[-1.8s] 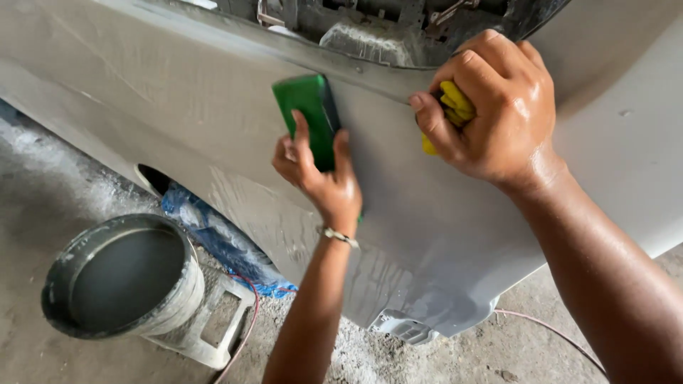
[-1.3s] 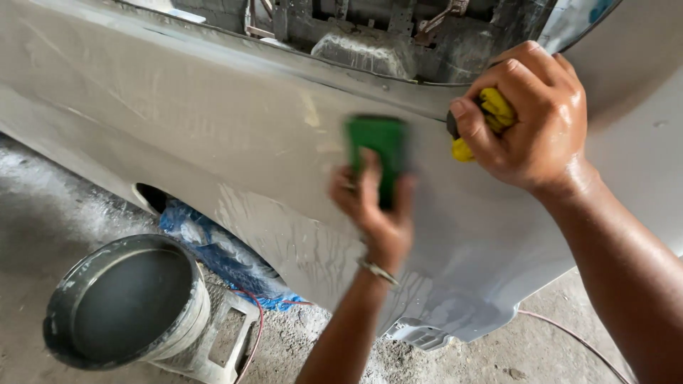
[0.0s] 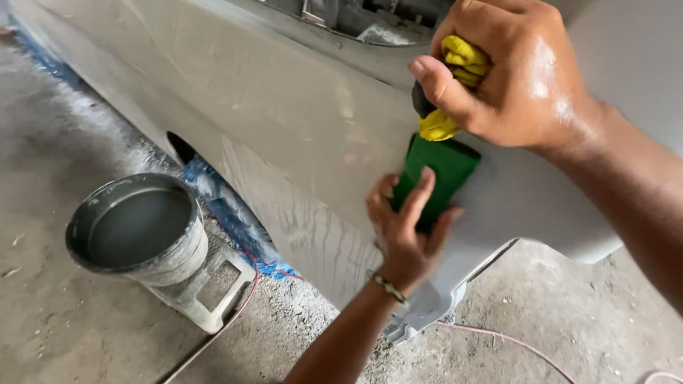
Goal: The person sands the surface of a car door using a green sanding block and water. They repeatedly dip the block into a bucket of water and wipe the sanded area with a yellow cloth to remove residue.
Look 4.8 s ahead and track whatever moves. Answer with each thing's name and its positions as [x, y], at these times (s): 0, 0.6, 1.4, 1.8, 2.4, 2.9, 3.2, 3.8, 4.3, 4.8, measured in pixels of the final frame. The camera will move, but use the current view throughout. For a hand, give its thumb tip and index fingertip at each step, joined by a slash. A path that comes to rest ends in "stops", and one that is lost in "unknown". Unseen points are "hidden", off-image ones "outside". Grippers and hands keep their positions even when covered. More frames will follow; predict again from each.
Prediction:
green sanding block: [429, 192] [416, 174] [409, 183] [384, 182] [319, 157] [308, 168] [303, 176] [334, 214] [315, 212] [323, 244]
yellow and dark gray cloth: [454, 83] [466, 91] [469, 91] [471, 90] [455, 94] [443, 97] [443, 98] [385, 143] [286, 137] [343, 192]
left hand: [455, 211]/[427, 172] [435, 183]/[397, 154] [429, 194]/[394, 160] [399, 189]/[365, 162] [350, 162]/[317, 139] [325, 165]/[295, 149] [329, 178]/[299, 162] [348, 213]/[320, 197] [329, 210]/[306, 194] [331, 234]/[314, 218]
right hand: [429, 76]/[449, 67] [466, 76]/[487, 60] unknown

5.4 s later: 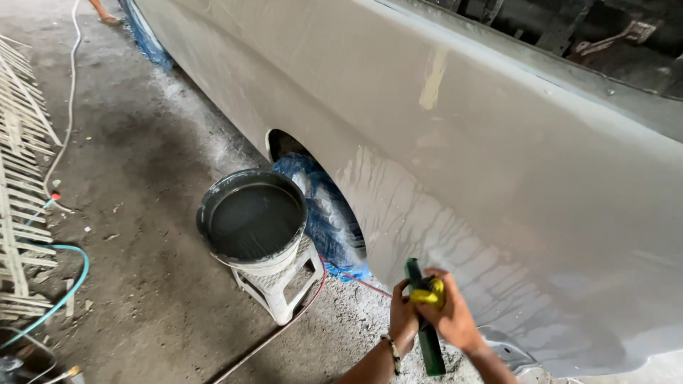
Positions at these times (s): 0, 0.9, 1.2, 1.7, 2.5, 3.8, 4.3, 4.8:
green sanding block: [425, 318] [300, 264] [283, 259] [286, 258] [300, 260] [289, 263] [275, 254] [302, 233]
yellow and dark gray cloth: [427, 294] [308, 235] [260, 228] [304, 245] [278, 219] [276, 215] [272, 200] [287, 191]
left hand: [419, 293]/[411, 282] [286, 231]/[289, 232] [279, 234]/[275, 238] [286, 235]/[278, 243] [299, 234]/[289, 232] [297, 243]/[293, 244] [285, 231]/[284, 232] [310, 212]/[308, 204]
right hand: [417, 308]/[424, 273] [299, 238]/[300, 230] [249, 227]/[251, 229] [295, 246]/[305, 237] [268, 219]/[272, 221] [265, 212]/[269, 221] [260, 190]/[274, 200] [276, 200]/[292, 180]

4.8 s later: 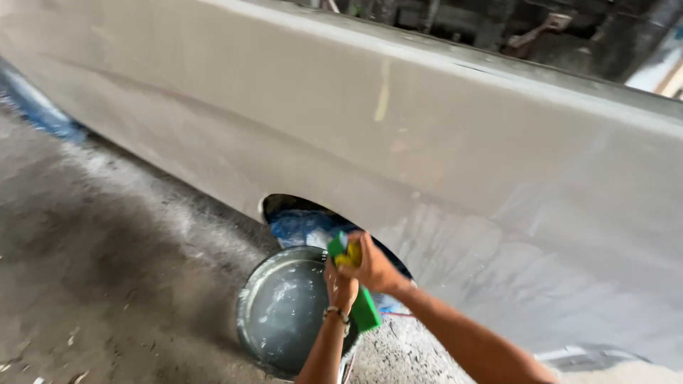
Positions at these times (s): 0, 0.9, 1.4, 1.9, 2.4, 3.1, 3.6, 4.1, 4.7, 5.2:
green sanding block: [354, 286] [671, 203] [679, 208] [541, 324] [504, 325] [483, 336] [532, 377] outside outside outside
yellow and dark gray cloth: [348, 256] outside outside [635, 333] [497, 350] [506, 325] outside outside outside outside
left hand: [356, 262]/[345, 254] outside outside [561, 350]/[580, 345] [522, 325]/[526, 327] [508, 348]/[514, 342] [551, 355]/[544, 350] [558, 342]/[567, 363] [560, 381]/[575, 378] outside
right hand: [341, 270]/[348, 243] outside outside [634, 337]/[646, 319] [496, 347]/[466, 324] [498, 334]/[497, 316] [570, 369]/[537, 366] outside/[578, 379] outside/[593, 380] outside

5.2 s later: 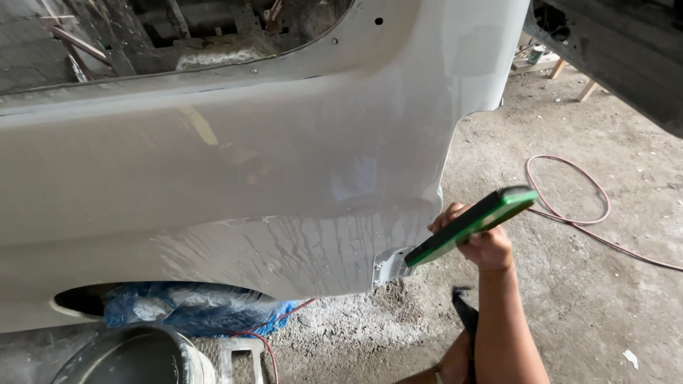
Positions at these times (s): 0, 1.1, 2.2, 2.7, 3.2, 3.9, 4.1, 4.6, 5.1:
green sanding block: [470, 226] [327, 319] [235, 372] [238, 366] [229, 352] [220, 357] [221, 363] [275, 323] [342, 285]
yellow and dark gray cloth: [466, 320] [306, 327] outside [171, 369] [173, 362] [171, 338] [184, 335] [232, 285] [288, 143]
left hand: [470, 357]/[493, 369] [308, 315]/[313, 311] [207, 383]/outside [175, 375]/[155, 371] [178, 354]/[168, 356] [162, 324]/[175, 327] [179, 320]/[190, 324] [244, 287]/[227, 275] [298, 158]/[312, 140]
right hand: [472, 241]/[454, 220] [326, 304]/[317, 312] [211, 366]/[229, 351] [228, 354]/[236, 348] [220, 339]/[221, 347] [209, 351]/[207, 355] [216, 360]/[209, 354] [270, 316]/[269, 309] [344, 275]/[359, 260]

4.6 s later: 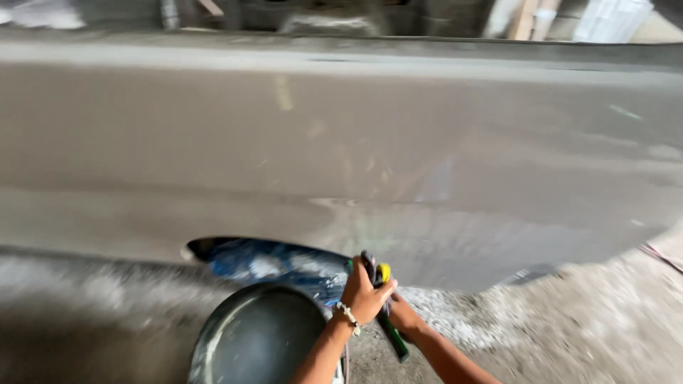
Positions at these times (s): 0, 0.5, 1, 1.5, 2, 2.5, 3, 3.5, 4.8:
green sanding block: [382, 315] [509, 299] [582, 269] [576, 326] [520, 309] [540, 298] [583, 323] [642, 226] outside
yellow and dark gray cloth: [379, 274] [547, 135] outside [578, 240] [529, 310] [479, 307] [543, 289] [646, 143] [640, 141]
left hand: [395, 280]/[371, 263] [545, 154]/[604, 137] outside [580, 265]/[584, 258] [545, 335]/[549, 304] [487, 285]/[492, 286] [563, 273]/[547, 271] [635, 167]/[667, 150] [633, 161]/[662, 136]
right hand: [379, 306]/[374, 298] [518, 290]/[527, 274] [585, 264]/[617, 254] [599, 321]/[604, 317] [538, 329]/[515, 308] [571, 298]/[531, 276] [616, 325]/[569, 299] [621, 227]/[673, 202] outside

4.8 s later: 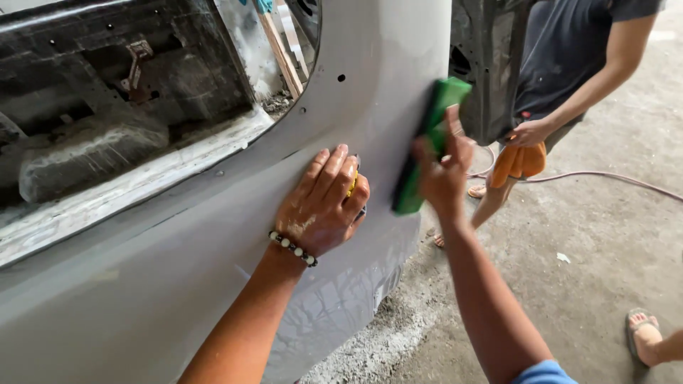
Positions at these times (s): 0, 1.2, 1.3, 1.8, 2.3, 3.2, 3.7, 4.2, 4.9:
green sanding block: [431, 146] [402, 211] [391, 237] [409, 196] [379, 195] [419, 153] [415, 127] [446, 113] [455, 86]
right hand: [403, 151]/[433, 111] [390, 209]/[425, 183] [380, 231]/[414, 208] [398, 195]/[434, 171] [375, 206]/[392, 166] [404, 160]/[436, 122] [398, 146]/[421, 105] [431, 118]/[452, 92] [434, 103]/[453, 74]

